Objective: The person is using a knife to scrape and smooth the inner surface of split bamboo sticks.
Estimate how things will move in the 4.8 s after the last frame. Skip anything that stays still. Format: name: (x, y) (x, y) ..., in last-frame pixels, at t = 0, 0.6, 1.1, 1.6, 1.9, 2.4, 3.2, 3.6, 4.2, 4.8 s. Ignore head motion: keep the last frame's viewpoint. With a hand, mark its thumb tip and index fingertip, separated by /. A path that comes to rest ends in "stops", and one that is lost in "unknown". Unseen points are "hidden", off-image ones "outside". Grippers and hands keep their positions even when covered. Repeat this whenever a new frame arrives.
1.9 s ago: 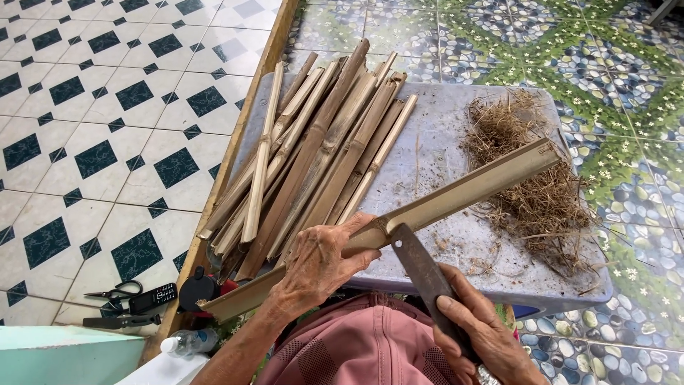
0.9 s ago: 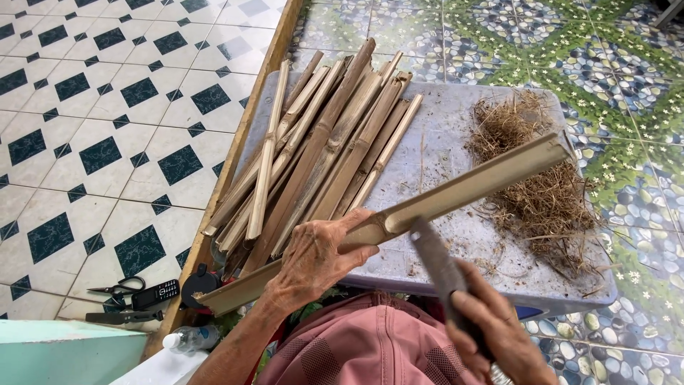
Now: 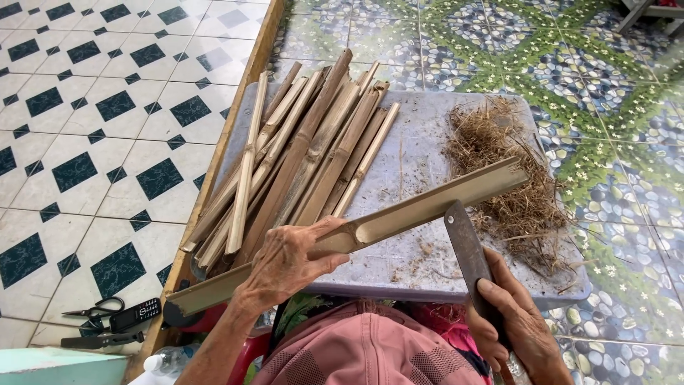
half-split bamboo stick with a middle node: (353, 235) (304, 194) (174, 193) (290, 216) (341, 249) (346, 291) (330, 266) (314, 281) (305, 281) (305, 278)
dark-bladed knife with a wooden handle: (481, 287) (516, 272) (408, 305) (442, 276) (474, 265) (466, 281) (390, 326) (380, 334) (377, 334) (367, 341)
left hand: (347, 262)/(344, 221) (302, 217)/(300, 187) (191, 192)/(207, 162) (324, 241)/(327, 198) (292, 235)/(355, 236) (355, 308)/(352, 309) (338, 281)/(334, 240) (323, 293)/(333, 278) (317, 294)/(314, 282) (328, 303)/(323, 258)
right hand: (480, 284)/(471, 249) (514, 267)/(503, 232) (416, 318)/(413, 276) (441, 277)/(430, 248) (471, 261)/(459, 228) (463, 277)/(458, 234) (389, 325)/(377, 308) (384, 338)/(377, 308) (378, 337)/(364, 321) (374, 355)/(354, 317)

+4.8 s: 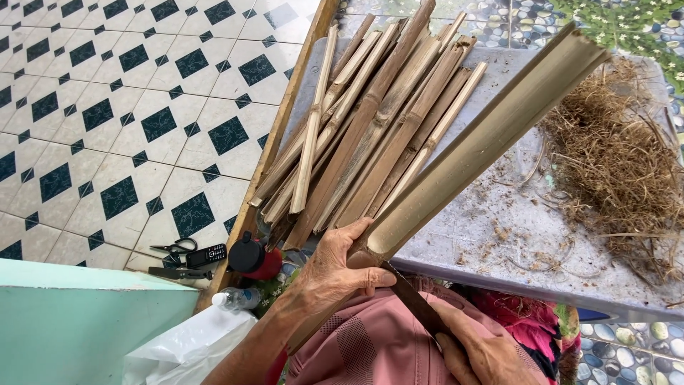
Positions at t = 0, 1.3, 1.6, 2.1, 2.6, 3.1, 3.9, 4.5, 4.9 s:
half-split bamboo stick with a middle node: (372, 248) (368, 248) (366, 250) (370, 255) (367, 257) (369, 257) (390, 251) (390, 259) (392, 257)
dark-bladed knife with a wooden handle: (431, 321) (446, 311) (441, 318) (444, 320) (451, 324) (435, 321) (450, 313) (459, 313) (448, 319)
left hand: (396, 277)/(391, 229) (391, 274)/(388, 235) (391, 275)/(385, 236) (395, 280)/(390, 243) (391, 284)/(386, 239) (395, 284)/(391, 250) (400, 268)/(408, 243) stops
right hand: (437, 337)/(419, 295) (447, 318)/(426, 296) (428, 293)/(413, 266) (399, 261)/(400, 274) (461, 265)/(462, 298) (431, 328)/(414, 291) (431, 298)/(413, 290) (443, 302)/(431, 297) (428, 309)/(412, 308)

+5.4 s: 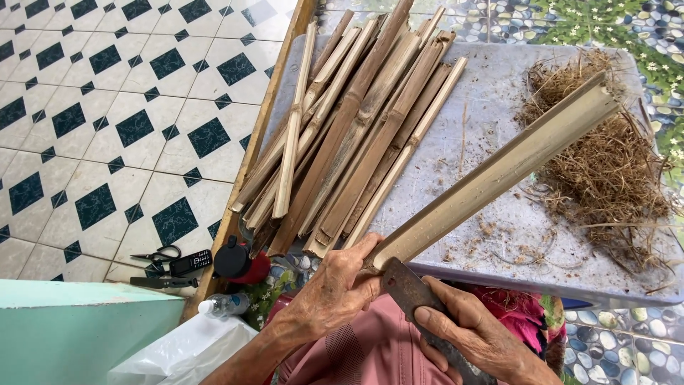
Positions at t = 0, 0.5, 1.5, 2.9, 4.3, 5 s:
half-split bamboo stick with a middle node: (376, 262) (366, 268) (369, 265) (361, 267) (343, 273) (335, 278)
dark-bladed knife with a wooden handle: (433, 321) (439, 320) (452, 315) (493, 306) (528, 284) (557, 283)
left hand: (389, 277)/(395, 251) (379, 286)/(380, 247) (390, 277)/(386, 255) (383, 280)/(376, 242) (357, 287)/(348, 245) (347, 294)/(343, 252)
right hand: (414, 312)/(407, 321) (420, 309)/(410, 309) (435, 308)/(425, 302) (468, 287)/(451, 282) (513, 259)/(509, 234) (539, 256)/(510, 246)

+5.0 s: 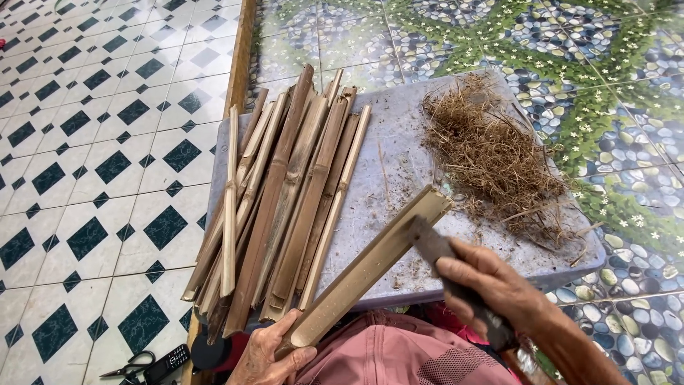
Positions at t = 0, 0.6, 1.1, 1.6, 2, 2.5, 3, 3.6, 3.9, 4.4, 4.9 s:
half-split bamboo stick with a middle node: (297, 338) (279, 348) (317, 317) (311, 303) (355, 194) (392, 184) (389, 169) (391, 169) stops
dark-bladed knife with a wooden handle: (466, 287) (514, 270) (404, 334) (488, 266) (451, 245) (439, 217) (438, 204) stops
left hand: (311, 351)/(302, 309) (300, 354)/(299, 319) (338, 320)/(313, 283) (321, 291)/(337, 283) (362, 192)/(365, 167) (405, 177)/(398, 174) (397, 156)/(382, 149) (400, 157)/(400, 154) (401, 157)/(402, 156) stops
right hand: (446, 267)/(427, 263) (496, 239)/(480, 239) (375, 318)/(383, 322) (473, 232)/(459, 222) (428, 212)/(426, 213) (421, 193)/(419, 193) (425, 186)/(421, 184) (429, 186)/(432, 178) (429, 186)/(424, 182) stops

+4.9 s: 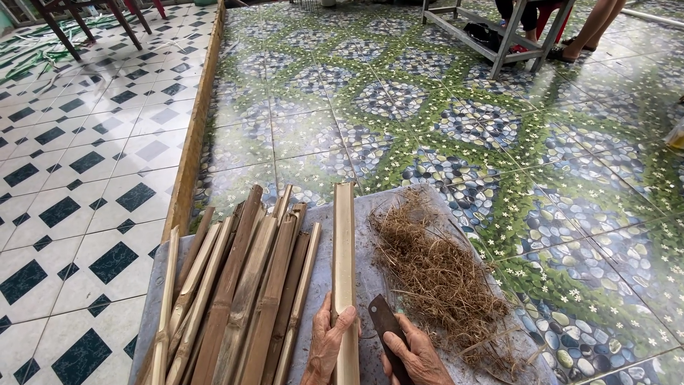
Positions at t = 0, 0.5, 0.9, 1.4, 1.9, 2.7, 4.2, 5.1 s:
half-split bamboo stick with a middle node: (345, 313) (345, 314) (347, 314) (348, 314) (347, 315) (339, 338) outside outside
dark-bladed knife with a wooden handle: (393, 348) (392, 348) (392, 347) (393, 348) (393, 348) (403, 372) outside outside
left hand: (353, 304)/(356, 298) (353, 306)/(354, 305) (354, 306)/(356, 302) (356, 307)/(355, 306) (356, 307)/(358, 303) (355, 335)/(350, 323) outside outside
right hand: (382, 332)/(379, 318) (383, 333)/(381, 316) (382, 332)/(377, 323) (383, 331)/(377, 327) (381, 331)/(375, 325) (384, 338)/(379, 331) outside outside

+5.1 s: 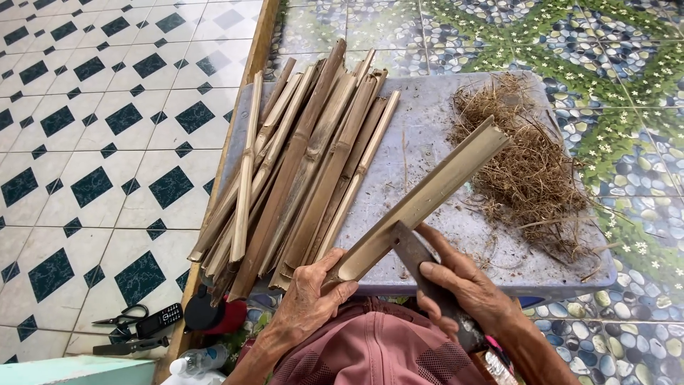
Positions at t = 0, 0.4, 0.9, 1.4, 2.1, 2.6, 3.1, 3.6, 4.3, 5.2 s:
half-split bamboo stick with a middle node: (340, 275) (340, 273) (335, 277) (326, 288) (309, 283) (322, 280) (323, 282) (318, 283) (330, 273) (333, 270)
dark-bladed knife with a wooden handle: (440, 291) (439, 290) (459, 283) (467, 279) (506, 261) (452, 282) (458, 282) (481, 264) (492, 264) (458, 277)
left hand: (358, 281)/(358, 258) (355, 281)/(354, 257) (349, 286)/(348, 264) (340, 297)/(338, 265) (322, 289)/(322, 277) (336, 290)/(335, 259) (338, 290)/(335, 261) (333, 293)/(328, 259) (340, 287)/(338, 242) (342, 284)/(335, 240)
right hand: (422, 269)/(413, 221) (422, 268)/(414, 220) (441, 259)/(425, 220) (451, 256)/(435, 217) (496, 231)/(487, 195) (438, 260)/(426, 214) (443, 262)/(433, 214) (470, 241)/(459, 196) (479, 231)/(471, 193) (441, 241)/(435, 218)

